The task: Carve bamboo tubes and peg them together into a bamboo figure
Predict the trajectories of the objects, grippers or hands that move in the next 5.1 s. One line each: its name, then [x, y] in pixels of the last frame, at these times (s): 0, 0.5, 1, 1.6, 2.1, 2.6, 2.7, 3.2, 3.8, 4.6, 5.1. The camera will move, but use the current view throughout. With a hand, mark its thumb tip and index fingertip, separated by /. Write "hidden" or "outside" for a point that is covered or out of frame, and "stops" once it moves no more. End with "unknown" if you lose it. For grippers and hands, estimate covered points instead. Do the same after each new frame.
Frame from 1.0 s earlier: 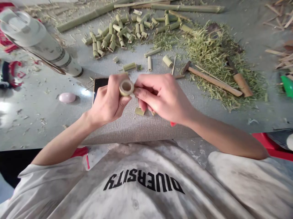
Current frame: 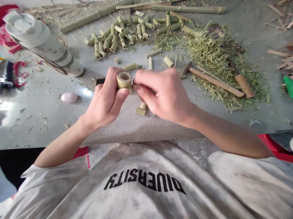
short bamboo tube with side hole: [124, 82] [125, 81] [127, 88] [133, 90] [132, 89] [133, 93] [133, 93] [128, 85] [130, 86] stops
red and black utility knife: [164, 115] [164, 114] [163, 113] [171, 113] [174, 88] [170, 78] [168, 75] [150, 87] [138, 89] stops
left hand: [129, 92]/[131, 84] [129, 91]/[131, 84] [132, 97]/[133, 86] [134, 92]/[132, 84] [130, 84]/[144, 87] [126, 91]/[142, 89] [126, 90]/[141, 89] [126, 81]/[133, 79] [129, 85]/[133, 83] [126, 83]/[132, 83] [129, 91]/[132, 84]
right hand: [131, 85]/[140, 98] [132, 84]/[145, 97] [131, 92]/[141, 100] [136, 91]/[147, 99] [161, 70]/[164, 80] [161, 78]/[161, 83] [157, 75]/[157, 81] [140, 81]/[140, 93] [140, 87]/[147, 98] [136, 88]/[140, 97] [141, 88]/[142, 97]

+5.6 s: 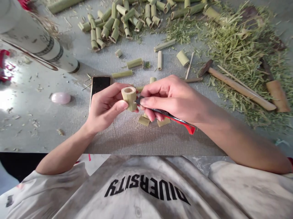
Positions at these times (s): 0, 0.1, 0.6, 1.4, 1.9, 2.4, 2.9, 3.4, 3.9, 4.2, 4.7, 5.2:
short bamboo tube with side hole: [130, 98] [129, 100] [130, 100] [127, 99] [126, 98] [128, 99] [128, 91] [128, 91] [126, 91] [134, 97] [134, 98] [134, 103]
red and black utility knife: [168, 116] [166, 116] [160, 103] [169, 120] [158, 103] [167, 121] [174, 102] [176, 102] [175, 102] [166, 94] [158, 102] [170, 123]
left hand: [128, 104]/[137, 93] [124, 103]/[137, 94] [126, 101]/[136, 95] [128, 104]/[134, 92] [126, 105]/[131, 92] [131, 108]/[132, 94] [131, 97]/[131, 90] [125, 96]/[127, 92] [127, 95]/[129, 89] [135, 98]/[137, 92] [134, 99]/[141, 92] [140, 109]/[138, 99]
right hand: [137, 103]/[146, 114] [136, 105]/[145, 116] [147, 98]/[150, 113] [137, 106]/[146, 114] [142, 99]/[149, 114] [137, 106]/[148, 116] [151, 90]/[158, 103] [156, 88]/[160, 101] [155, 88]/[162, 102] [154, 94]/[163, 106] [148, 97]/[151, 106] [143, 105]/[148, 117]

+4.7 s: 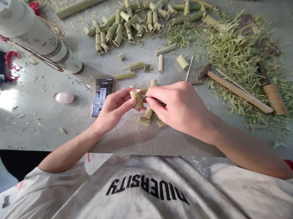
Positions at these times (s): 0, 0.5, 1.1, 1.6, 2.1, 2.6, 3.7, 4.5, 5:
short bamboo tube with side hole: [136, 99] [136, 103] [145, 114] [140, 120] [139, 116] [137, 113] [137, 98] [132, 94] [132, 95]
red and black utility knife: [159, 103] [169, 123] [170, 121] [164, 130] [163, 128] [161, 124] [216, 21] [210, 52] [210, 52]
left hand: [137, 100]/[143, 93] [142, 108]/[140, 100] [148, 121]/[149, 108] [145, 127]/[144, 117] [146, 125]/[143, 112] [139, 120]/[140, 110] [140, 96]/[147, 90] [137, 100]/[134, 87] [135, 101]/[135, 88]
right hand: [150, 98]/[152, 106] [144, 105]/[149, 117] [154, 117]/[158, 131] [152, 123]/[154, 133] [151, 120]/[155, 131] [148, 117]/[148, 126] [198, 21]/[205, 24] [145, 93]/[152, 103] [143, 92]/[146, 104]

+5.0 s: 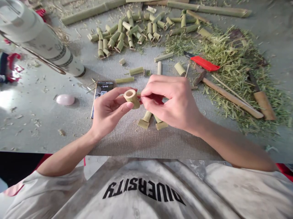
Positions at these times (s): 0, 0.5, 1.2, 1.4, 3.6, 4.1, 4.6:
short bamboo tube with side hole: [132, 99] [132, 101] [135, 103] [134, 102] [132, 113] [134, 114] [129, 96]
red and black utility knife: [202, 62] [202, 62] [202, 62] [202, 62] hidden [211, 45] [194, 60]
left hand: [135, 104]/[135, 93] [136, 108]/[133, 95] [139, 107]/[138, 98] [139, 109]/[137, 97] [128, 121]/[131, 106] [130, 121]/[136, 107] [130, 96]/[135, 92]
right hand: [143, 96]/[145, 107] [143, 102]/[149, 109] [144, 101]/[148, 112] [143, 101]/[150, 112] unknown

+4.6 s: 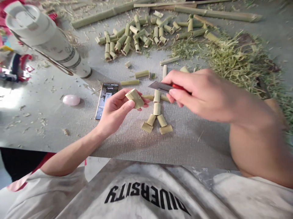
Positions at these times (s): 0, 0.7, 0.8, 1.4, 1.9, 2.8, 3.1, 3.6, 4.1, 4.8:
short bamboo tube with side hole: [135, 99] [135, 101] [135, 101] [138, 104] [137, 105] [136, 106] [137, 107] [137, 105] [135, 107] [139, 112]
red and black utility knife: [200, 65] [156, 101] [157, 101] [147, 103] [145, 105] [173, 106] [160, 109] [159, 109] [143, 107] [157, 108]
left hand: [136, 100]/[140, 96] [136, 101]/[143, 97] [136, 100]/[143, 96] [143, 108]/[144, 101] [146, 110]/[142, 103] [142, 110]/[141, 107] [140, 113]/[141, 108] [140, 112]/[141, 105] [139, 111]/[143, 105] [140, 116]/[146, 106]

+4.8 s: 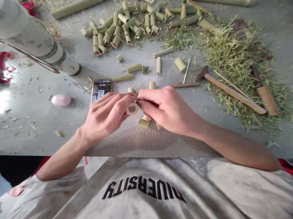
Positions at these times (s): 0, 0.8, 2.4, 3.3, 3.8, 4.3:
short bamboo tube with side hole: [132, 108] [123, 97] [128, 105] [126, 117] [126, 112] [126, 108]
red and black utility knife: [151, 103] [157, 106] hidden [229, 66] stops
long thin bamboo stick: [232, 85] [232, 85] [232, 85] hidden hidden [248, 73]
left hand: [134, 112]/[139, 101] [119, 91]/[133, 96] [126, 98]/[145, 98] [123, 121]/[125, 115] [131, 117]/[128, 112] [125, 110]/[125, 106]
right hand: [137, 102]/[146, 114] [157, 49]/[140, 90] outside/[214, 1] [214, 76]/[204, 78] [230, 78]/[227, 84] [227, 68]/[232, 54]

